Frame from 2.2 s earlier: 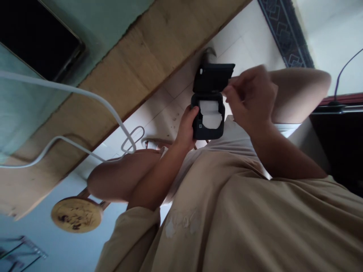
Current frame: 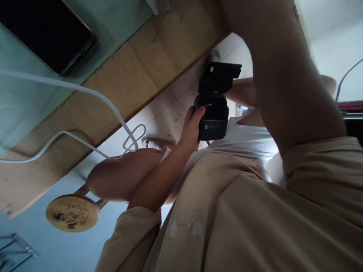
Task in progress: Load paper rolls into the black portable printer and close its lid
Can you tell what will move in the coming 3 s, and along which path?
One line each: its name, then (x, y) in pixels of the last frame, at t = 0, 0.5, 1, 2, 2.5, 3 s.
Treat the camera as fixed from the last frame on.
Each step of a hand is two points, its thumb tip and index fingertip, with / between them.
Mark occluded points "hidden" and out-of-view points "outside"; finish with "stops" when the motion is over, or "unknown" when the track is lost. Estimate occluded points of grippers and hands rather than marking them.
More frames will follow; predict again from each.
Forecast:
thinner white paper roll: hidden (253, 89) (219, 108) (223, 130) (220, 129) (217, 122)

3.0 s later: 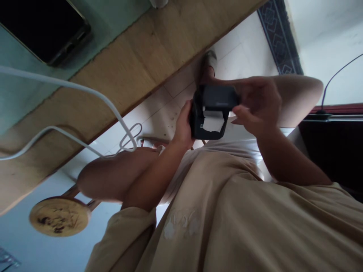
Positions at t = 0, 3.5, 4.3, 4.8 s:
black portable printer: (211, 113) (209, 117) (209, 118) (218, 118)
thicker white paper roll: (159, 3) (226, 120) (213, 113) (219, 121)
left hand: (191, 100)/(202, 102) (201, 103)/(203, 108) (210, 108)/(203, 108) (219, 123)/(210, 107)

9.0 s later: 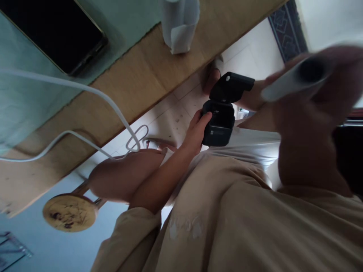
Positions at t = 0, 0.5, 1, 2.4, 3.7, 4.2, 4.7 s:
thicker white paper roll: (180, 23) (180, 23) (180, 23) (180, 23) (180, 23) (180, 23) (163, 10)
thinner white paper roll: hidden (228, 117) (226, 123) (224, 122) (241, 98) (237, 59) outside
left hand: (212, 109)/(211, 112) (217, 112)/(212, 112) (226, 128)/(216, 111) (211, 109)/(213, 110) (207, 110)/(204, 112) (208, 109)/(205, 112) (205, 108)/(204, 111)

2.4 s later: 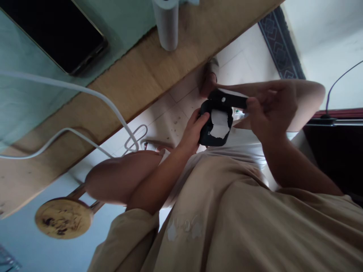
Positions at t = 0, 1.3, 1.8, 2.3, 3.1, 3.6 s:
black portable printer: (216, 121) (208, 123) stops
thicker white paper roll: (167, 23) (167, 23) (167, 23) (160, 17) (249, 92) (239, 107)
thinner white paper roll: (220, 122) (236, 99) (230, 62) outside stops
left hand: (208, 109)/(209, 111) (204, 110)/(201, 112) stops
right hand: (244, 102)/(252, 99) (240, 105)/(237, 94) unknown

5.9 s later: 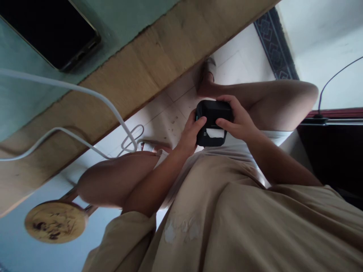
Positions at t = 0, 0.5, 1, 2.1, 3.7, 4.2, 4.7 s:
thicker white paper roll: (215, 133) (215, 132) (216, 120) (220, 127) (166, 15) (172, 23) (172, 23)
thinner white paper roll: outside outside outside outside outside (264, 28) (294, 60)
left hand: (207, 113)/(206, 110) (196, 108)/(203, 108) (196, 106)/(205, 113) (199, 113)/(211, 120) (193, 110)/(205, 115) unknown
right hand: (214, 122)/(216, 100) (221, 124)/(223, 103) (240, 98)/(242, 97) (219, 126)/(215, 118) (171, 37)/outside unknown

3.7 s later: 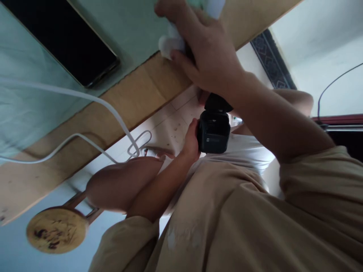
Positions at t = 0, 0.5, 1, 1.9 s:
thicker white paper roll: (173, 42) (177, 48) stops
thinner white paper roll: (215, 8) (258, 47) (286, 73) (216, 125)

